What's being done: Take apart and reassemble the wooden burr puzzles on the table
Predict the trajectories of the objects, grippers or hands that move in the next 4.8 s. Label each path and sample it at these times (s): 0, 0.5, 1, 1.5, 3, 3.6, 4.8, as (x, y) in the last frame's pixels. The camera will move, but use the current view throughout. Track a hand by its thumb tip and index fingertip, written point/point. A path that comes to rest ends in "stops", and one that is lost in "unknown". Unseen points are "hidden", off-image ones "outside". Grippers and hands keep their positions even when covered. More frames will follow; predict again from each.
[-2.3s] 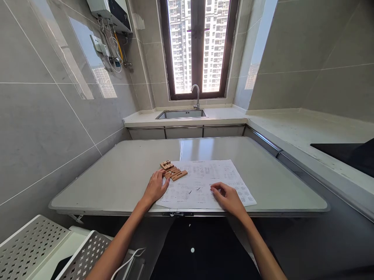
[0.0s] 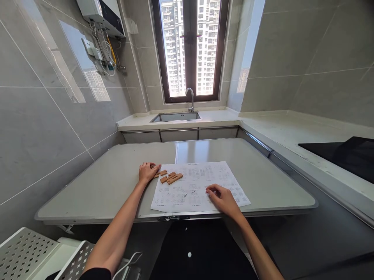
small wooden burr puzzle (bunch of notched sticks): (152, 166) (157, 166) (151, 166) (151, 165) (204, 189) (201, 192) (196, 184)
left hand: (160, 165)/(155, 166) (165, 167)/(161, 167) (161, 168)/(155, 165) (156, 158)/(155, 162) (210, 176)/(210, 182) (208, 209)/(210, 181) (198, 192)/(200, 179)

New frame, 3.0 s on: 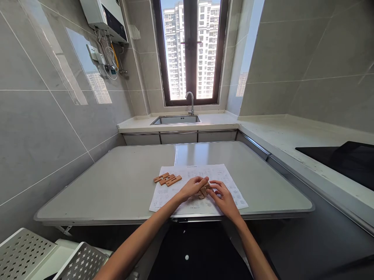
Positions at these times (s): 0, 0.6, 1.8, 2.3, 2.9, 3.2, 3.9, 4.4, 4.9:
small wooden burr puzzle (bunch of notched sticks): (202, 191) (199, 194) (195, 186) (203, 181) (206, 185) (206, 185) (207, 186) (205, 193) (205, 195)
left hand: (208, 178)/(208, 184) (206, 211)/(208, 183) (196, 195)/(199, 181) (198, 183)/(203, 181) (207, 194)/(211, 185) (207, 195)/(210, 182) (210, 196)/(212, 188) (207, 188)/(208, 187) (208, 190)/(209, 189)

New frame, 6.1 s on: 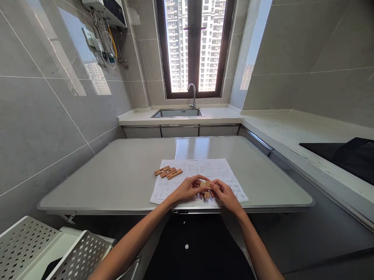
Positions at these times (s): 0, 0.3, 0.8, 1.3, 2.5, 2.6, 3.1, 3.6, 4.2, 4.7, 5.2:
small wooden burr puzzle (bunch of notched sticks): (206, 188) (206, 187) (201, 180) (193, 173) (200, 183) (200, 183) (201, 183) stops
left hand: (209, 189)/(211, 183) (210, 189)/(211, 182) (208, 192)/(204, 174) (201, 180)/(195, 167) (205, 194)/(203, 175) (206, 194)/(203, 176) (206, 195)/(204, 177) (207, 197)/(207, 181) stops
right hand: (211, 184)/(210, 190) (211, 183)/(210, 190) (212, 181)/(209, 183) (202, 193)/(204, 188) (206, 186)/(207, 184) (206, 186)/(207, 183) (207, 186)/(207, 182) (207, 189)/(205, 184) (209, 186)/(207, 182) (209, 185)/(208, 187) (209, 185)/(208, 190)

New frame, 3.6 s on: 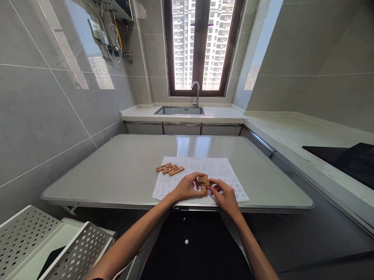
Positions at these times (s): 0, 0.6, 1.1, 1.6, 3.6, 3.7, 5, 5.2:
small wooden burr puzzle (bunch of notched sticks): (203, 183) (203, 182) (204, 182) (204, 183) hidden (223, 161) stops
flat wooden puzzle slat with side notch: (164, 166) (164, 166) (164, 166) (164, 166) (164, 166) (164, 166) (173, 171) (176, 175)
flat wooden puzzle slat with side notch: (170, 169) (170, 169) (170, 169) (170, 169) (170, 169) (170, 169) (181, 173) (192, 180)
flat wooden puzzle slat with centre slot: (176, 170) (176, 170) (176, 170) (176, 170) (176, 170) (176, 170) (185, 176) (197, 185)
left hand: (208, 195)/(208, 179) (209, 194)/(208, 175) (209, 195)/(209, 176) (209, 196)/(209, 176) (207, 189)/(206, 175) (207, 189)/(207, 176) (182, 179)/(184, 171) (191, 187)/(193, 178)

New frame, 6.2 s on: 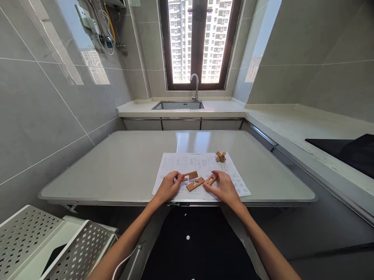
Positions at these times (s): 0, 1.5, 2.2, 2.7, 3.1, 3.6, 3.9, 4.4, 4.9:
flat wooden puzzle slat with side notch: (188, 177) (191, 190) (193, 191) (193, 193) (191, 195) (191, 197) (193, 198) (190, 204) (195, 209)
flat wooden puzzle slat with centre slot: (210, 180) (204, 188) (206, 191) (206, 194) (204, 196) (205, 199) (205, 197) (206, 202) (206, 209)
left hand: (184, 175)/(182, 182) (186, 188)/(183, 199) (187, 189)/(187, 200) (186, 189)/(181, 200) (184, 190)/(179, 201) (184, 192)/(178, 204) (187, 195)/(181, 208) (188, 202)/(178, 214) (193, 206)/(181, 217)
right hand: (206, 183)/(211, 173) (204, 210)/(207, 182) (207, 211)/(211, 187) (206, 215)/(212, 190) (204, 216)/(209, 196) (205, 220)/(212, 201) (205, 216)/(213, 199) (206, 225)/(213, 205) (209, 234)/(214, 209)

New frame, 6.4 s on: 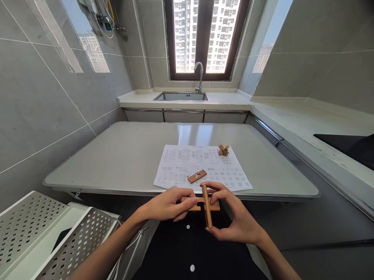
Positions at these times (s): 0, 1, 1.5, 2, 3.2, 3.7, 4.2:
flat wooden puzzle slat with side notch: (200, 204) (195, 188) (189, 177) (189, 183) (184, 173) (188, 174) (188, 176)
flat wooden puzzle slat with side notch: (197, 176) (197, 176) (197, 176) (199, 180) (204, 183) (196, 181) (194, 181)
flat wooden puzzle slat with centre slot: (207, 206) (198, 189) (188, 177) (187, 185) (185, 173) stops
left hand: (200, 201)/(192, 214) (191, 189)/(185, 201) (183, 178)/(188, 183) (186, 181)/(183, 189) (185, 177)/(186, 181) (187, 179)/(185, 187) (187, 182)/(183, 195)
right hand: (209, 228)/(212, 206) (203, 194)/(200, 179) (201, 184)/(195, 173) (201, 182)/(200, 183) (211, 186)/(206, 183) (204, 184)/(201, 182) (203, 184)/(200, 181)

